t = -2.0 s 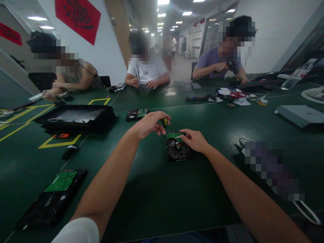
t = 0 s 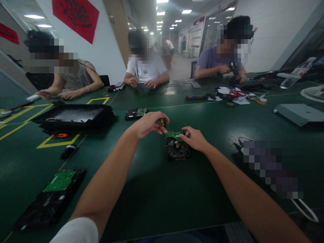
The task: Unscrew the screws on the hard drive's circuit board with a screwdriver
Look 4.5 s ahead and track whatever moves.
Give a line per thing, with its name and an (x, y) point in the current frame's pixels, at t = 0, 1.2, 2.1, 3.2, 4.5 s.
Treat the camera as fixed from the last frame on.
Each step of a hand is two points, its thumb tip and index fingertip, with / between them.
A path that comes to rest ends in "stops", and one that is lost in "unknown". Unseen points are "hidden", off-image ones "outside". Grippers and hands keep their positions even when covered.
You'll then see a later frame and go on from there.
left hand: (166, 116)/(169, 121) (165, 115)/(168, 120) (166, 115)/(169, 119) (166, 111)/(169, 113) (167, 107)/(166, 114)

